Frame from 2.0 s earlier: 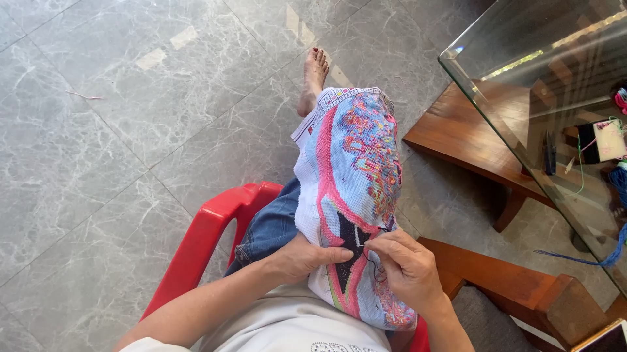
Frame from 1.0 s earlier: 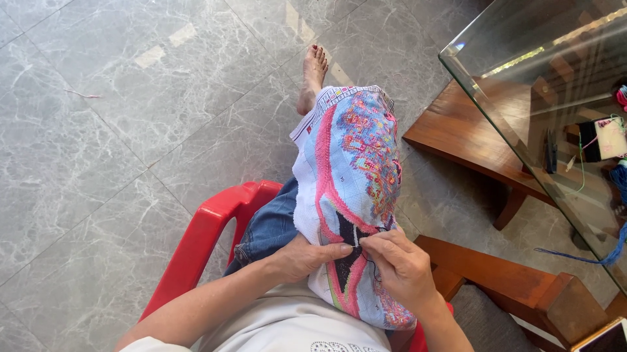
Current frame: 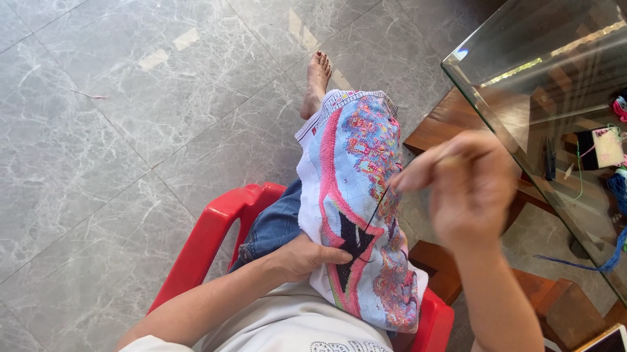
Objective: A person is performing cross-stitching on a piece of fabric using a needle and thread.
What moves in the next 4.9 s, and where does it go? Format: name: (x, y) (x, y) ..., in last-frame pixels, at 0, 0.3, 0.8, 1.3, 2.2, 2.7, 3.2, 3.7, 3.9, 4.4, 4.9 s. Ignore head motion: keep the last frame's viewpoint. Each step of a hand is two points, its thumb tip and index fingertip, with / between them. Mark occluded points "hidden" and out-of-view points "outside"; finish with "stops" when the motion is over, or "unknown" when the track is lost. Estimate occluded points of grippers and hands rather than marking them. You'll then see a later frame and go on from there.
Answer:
needle with black thread: (392, 183) (520, 109) (358, 245) (356, 245) (358, 246) (359, 248) (359, 247) (361, 246) (360, 246) (359, 247) (356, 250)
left hand: (350, 260)/(356, 222) (347, 258)/(353, 219) (350, 251)/(354, 219) (350, 249)/(351, 214) (350, 247)/(350, 217) (354, 250)/(360, 225) (352, 249)/(355, 219) (354, 250)/(366, 224) (352, 252)/(364, 235) (352, 255)/(368, 242) (355, 263)/(364, 228)
right hand: (448, 158)/(449, 153) (582, 116)/(565, 129) (367, 253)/(364, 243) (366, 251)/(360, 243) (364, 246)/(362, 244) (364, 250)/(363, 245) (363, 249)/(367, 242) (376, 247)/(368, 242) (371, 248)/(364, 240) (368, 249)/(362, 244) (370, 257)/(365, 248)

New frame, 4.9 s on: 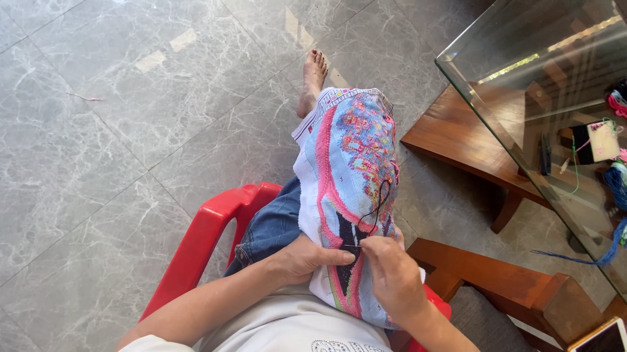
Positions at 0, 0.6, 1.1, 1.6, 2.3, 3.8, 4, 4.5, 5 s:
needle with black thread: (354, 246) (354, 252) (400, 291) (456, 338) (364, 248) (370, 249) (371, 247) (367, 250) (365, 251)
left hand: (353, 260)/(361, 225) (358, 265)/(365, 224) (359, 262)/(356, 237) (352, 258)/(350, 225) (357, 245)/(355, 228) (365, 253)/(359, 225) (363, 244)/(361, 226) (362, 247)/(362, 248) (361, 250)/(369, 251)

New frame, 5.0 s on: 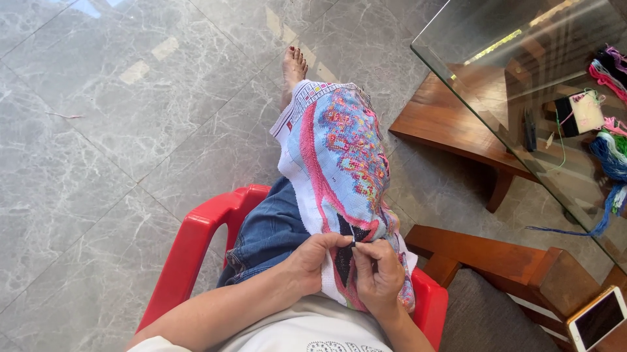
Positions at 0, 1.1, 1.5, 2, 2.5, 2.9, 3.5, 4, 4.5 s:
needle with black thread: (355, 244) (354, 246) (349, 245) (339, 240) (339, 225) (348, 210) (468, 105) (342, 231) (342, 232)
left hand: (352, 243)/(360, 243) (348, 242)/(346, 239) (345, 244)/(343, 243) (331, 244)/(342, 225) (341, 241)/(333, 212) (337, 244)/(333, 212) (333, 247)/(332, 213) (333, 234)/(334, 209) (335, 233)/(328, 205)
right hand: (359, 250)/(361, 248) (358, 252)/(357, 250) (352, 252)/(352, 251) (341, 243)/(351, 230) (340, 230)/(341, 220) (358, 198)/(356, 203) (528, 87)/(521, 90) (353, 236)/(349, 227) (355, 235)/(346, 229)

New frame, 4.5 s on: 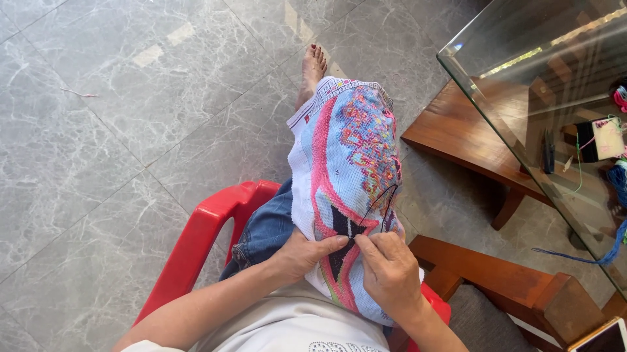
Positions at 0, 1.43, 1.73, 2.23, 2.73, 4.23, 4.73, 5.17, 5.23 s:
needle with black thread: (354, 238) (355, 237) (347, 244) (355, 322) hidden (357, 243) stops
left hand: (346, 238)/(340, 209) (346, 241)/(353, 218) (351, 258)/(359, 226) (349, 257)/(354, 218) (361, 259)/(357, 228) (350, 254)/(348, 220) (349, 242)/(344, 213) (350, 243)/(354, 225) (349, 244)/(354, 225)
right hand: (367, 242)/(359, 235) (366, 240)/(362, 233) (356, 249)/(356, 237) (361, 339)/(354, 336) outside (375, 251)/(361, 244) (369, 243)/(364, 239) stops

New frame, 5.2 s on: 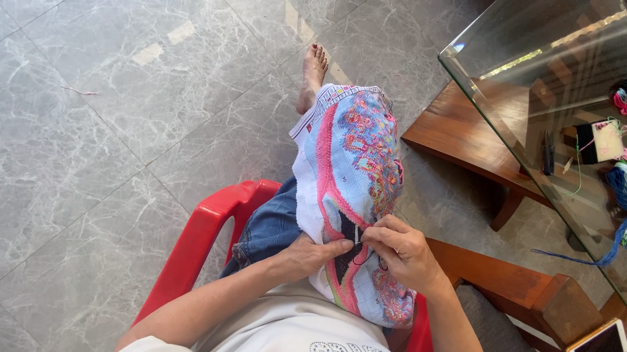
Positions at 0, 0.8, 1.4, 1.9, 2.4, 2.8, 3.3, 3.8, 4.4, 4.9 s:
needle with black thread: (360, 241) (358, 259) (431, 211) (357, 241) (356, 241) (356, 240) (358, 241) (359, 242) (349, 251) hidden
left hand: (352, 242)/(356, 223) (352, 259)/(353, 216) (344, 254)/(346, 214) (350, 243)/(351, 213) (350, 243)/(353, 213) (349, 241)/(344, 208) (351, 241)/(353, 222) (349, 242)/(352, 213) (356, 264)/(365, 225) (351, 265)/(350, 229)
right hand: (369, 240)/(362, 237) (379, 272)/(369, 274) (455, 216)/(460, 216) (367, 248)/(363, 240) (368, 247)/(363, 239) (366, 244)/(363, 239) (363, 242)/(360, 239) (362, 243)/(364, 240) (363, 250)/(353, 249) (405, 337)/(409, 342)

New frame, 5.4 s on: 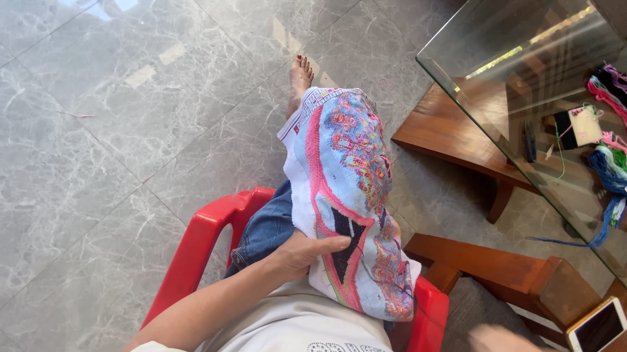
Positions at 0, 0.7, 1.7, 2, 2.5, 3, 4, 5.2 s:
left hand: (356, 245)/(350, 219) (348, 253)/(345, 222) (348, 246)/(343, 220) (345, 244)/(349, 242) (353, 251)/(364, 249) (356, 248)/(357, 229) (352, 254)/(352, 251) (353, 257)/(352, 223)

